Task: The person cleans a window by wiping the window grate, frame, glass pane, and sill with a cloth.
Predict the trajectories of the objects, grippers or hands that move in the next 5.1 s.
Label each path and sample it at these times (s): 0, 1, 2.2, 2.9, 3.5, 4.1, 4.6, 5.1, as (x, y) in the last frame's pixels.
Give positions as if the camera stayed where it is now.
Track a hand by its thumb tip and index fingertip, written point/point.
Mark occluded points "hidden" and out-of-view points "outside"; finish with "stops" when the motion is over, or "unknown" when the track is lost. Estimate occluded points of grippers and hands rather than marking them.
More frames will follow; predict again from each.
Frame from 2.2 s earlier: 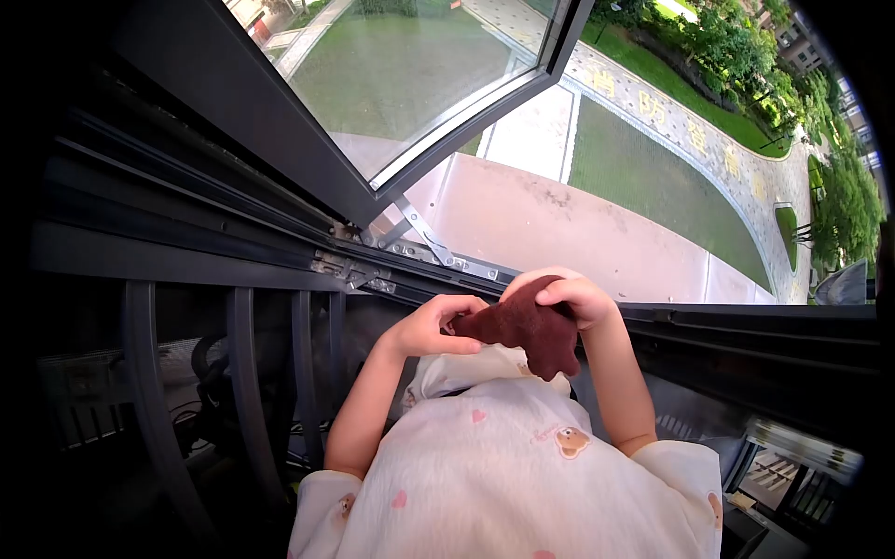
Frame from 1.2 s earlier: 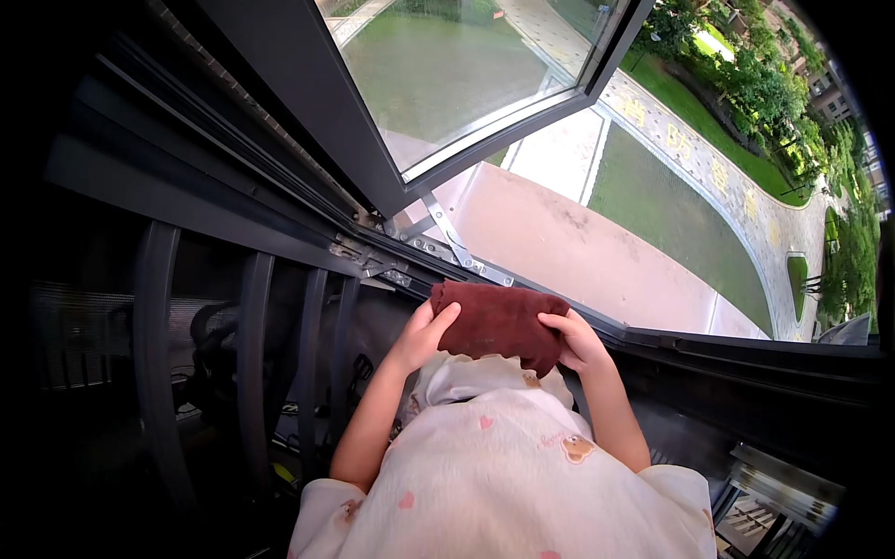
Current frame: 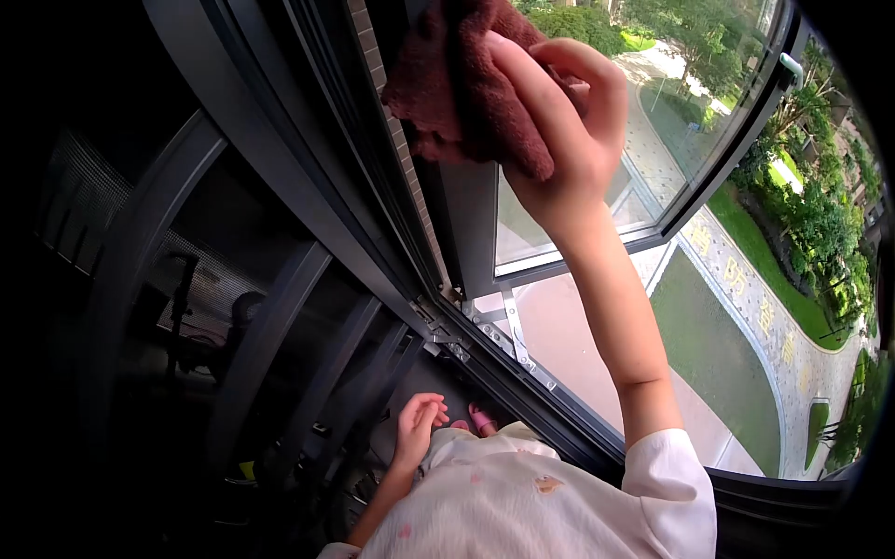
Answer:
dark maroon cloth: (461, 84) (490, 295) (658, 259) (653, 248) (595, 265) (550, 300) (660, 253) (567, 280)
left hand: (436, 404)/(443, 401) (426, 419)/(431, 413) (428, 416)/(433, 413) (406, 437)/(410, 435) (416, 429)/(419, 428) (414, 447)/(416, 445) (399, 485)/(400, 487) (396, 459)/(398, 460)
right hand: (483, 91)/(478, 42) (500, 311)/(485, 300) (658, 260)/(669, 255) (646, 261)/(662, 245) (584, 289)/(594, 266) (576, 300)/(576, 274) (658, 249)/(672, 240) (554, 278)/(564, 271)

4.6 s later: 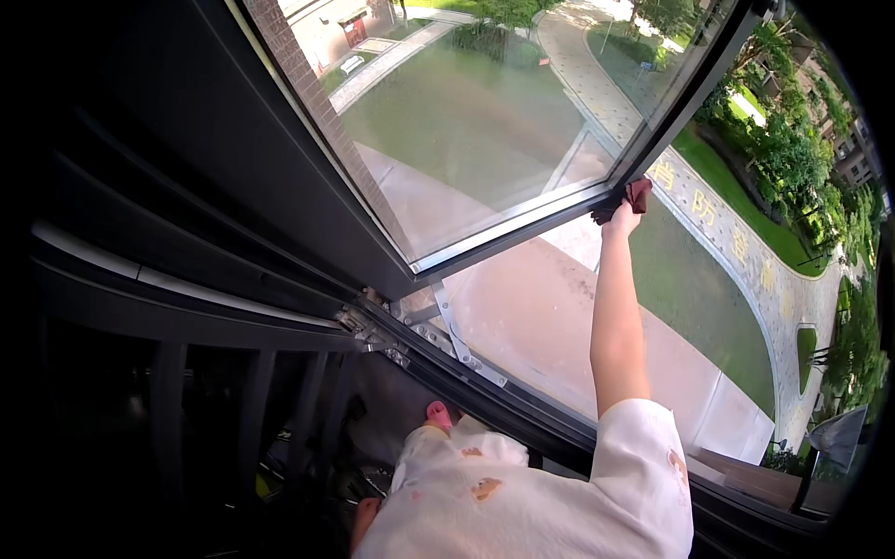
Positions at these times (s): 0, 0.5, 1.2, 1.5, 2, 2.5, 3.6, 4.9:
dark maroon cloth: (625, 200) (510, 252) (410, 298) (400, 296) (477, 280) (427, 308) (437, 322) (634, 189)
left hand: (378, 493)/(380, 494) (368, 468)/(371, 468) (380, 488)/(383, 489) (383, 484)/(387, 488) (389, 488)/(393, 491) (381, 483)/(383, 482) (391, 486)/(395, 487) (388, 478)/(392, 481)
right hand: (622, 195)/(638, 184) (494, 252)/(505, 240) (401, 298)/(414, 277) (416, 284)/(415, 263) (480, 283)/(478, 248) (448, 319)/(432, 300) (432, 347)/(418, 332) (661, 189)/(647, 165)

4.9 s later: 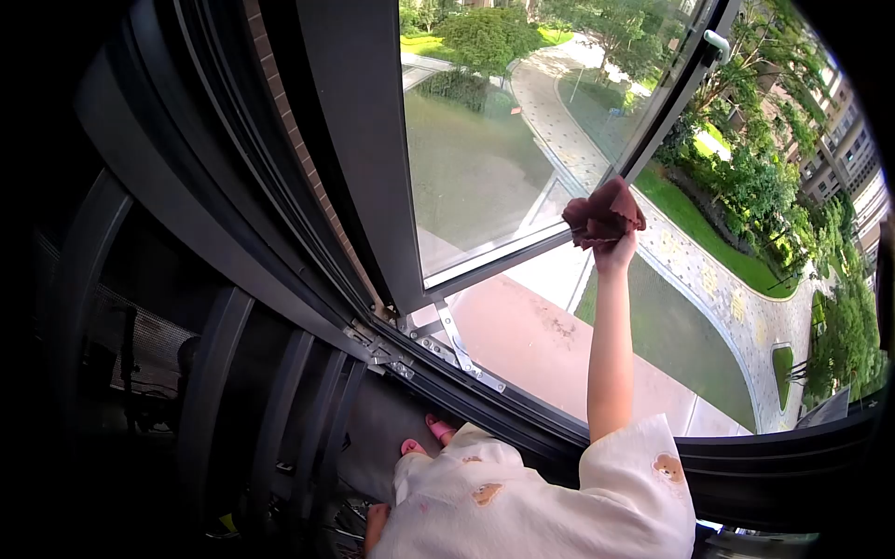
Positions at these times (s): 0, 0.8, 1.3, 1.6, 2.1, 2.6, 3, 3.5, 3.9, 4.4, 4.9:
dark maroon cloth: (604, 215) (674, 140) (714, 193) (739, 258) (751, 320) (767, 353) (833, 298) hidden (402, 295) (406, 314) (439, 337)
black-framed casement window with silver handle: (524, 84) (524, 84) (554, 61) (598, 80) (627, 85) (622, 108) (631, 102) stops
left hand: (386, 501)/(390, 504) (379, 487)/(383, 490) (386, 448)/(389, 447) (423, 349)/(403, 310) unknown
right hand: (626, 213)/(614, 196) (686, 123)/(675, 108) (732, 179)/(726, 159) (763, 246)/(759, 221) (778, 318)/(777, 292) (784, 362)/(787, 343) unknown

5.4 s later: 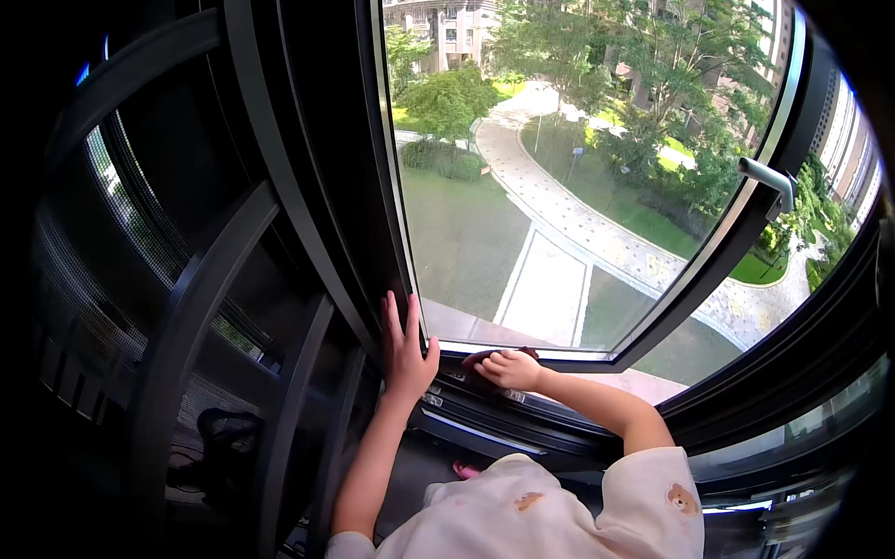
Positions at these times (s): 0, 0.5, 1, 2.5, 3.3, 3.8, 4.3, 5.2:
dark maroon cloth: (485, 368) (597, 362) (687, 271) (741, 200) (716, 207) (696, 173) (459, 230) (785, 123)
left hand: (431, 337)/(412, 296) (431, 310)/(406, 271) unknown
right hand: (494, 374)/(477, 363) (593, 362)/(611, 352) (675, 285)/(701, 271) (733, 209)/(753, 186) (720, 199)/(745, 182) (662, 187)/(690, 150) (482, 210)/(466, 169) (783, 134)/(795, 125)

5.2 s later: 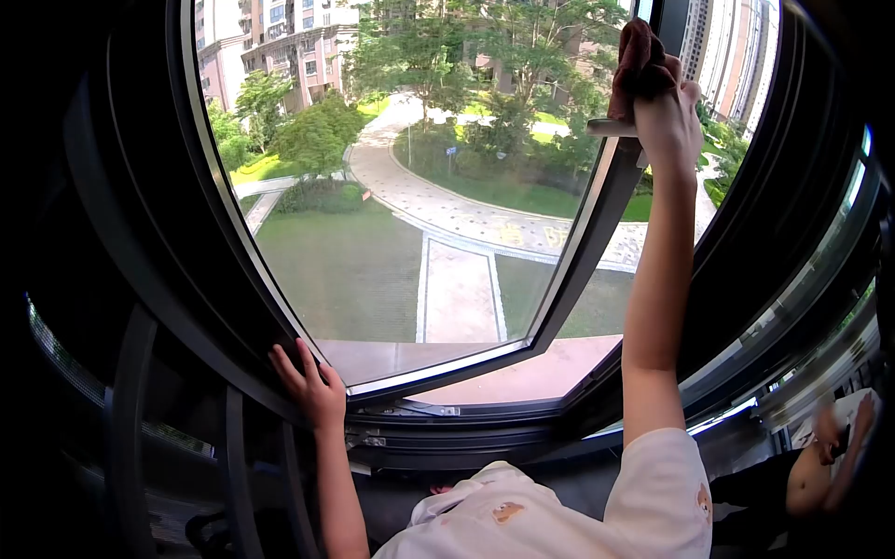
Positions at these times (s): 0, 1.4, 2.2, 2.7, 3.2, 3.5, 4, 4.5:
dark maroon cloth: (638, 67) outside outside outside hidden (196, 152) hidden (372, 123)
right hand: (636, 79)/(651, 66) outside outside outside unknown

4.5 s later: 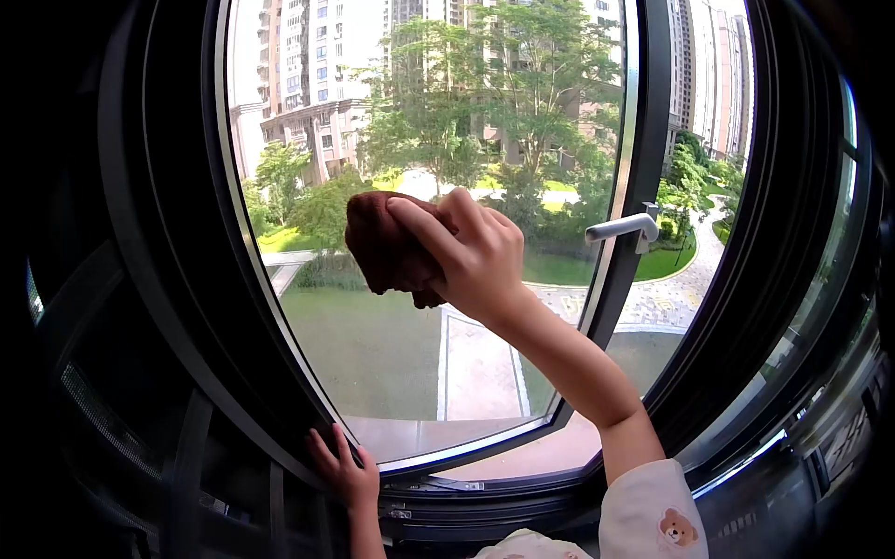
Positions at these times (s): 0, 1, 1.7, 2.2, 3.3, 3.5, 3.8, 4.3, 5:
dark maroon cloth: (393, 249) (520, 408) (562, 256) (652, 261) (652, 238) (665, 215) (652, 247) (634, 285) (577, 365)
left hand: (350, 449)/(327, 422) (506, 427)/(498, 411) (559, 287)/(549, 258) (571, 283)/(563, 250) (561, 295)/(575, 248) (517, 308)/(541, 279) (517, 306)/(534, 295) (522, 297)/(531, 292) (513, 278)/(527, 271)
right hand: (424, 260)/(413, 218) (544, 394)/(510, 388) (578, 241)/(579, 226) (655, 235)/(658, 228) (645, 223)/(651, 215) (659, 199)/(668, 190) (650, 64)/(644, 69) (628, 262)/(636, 257) (571, 355)/(577, 351)

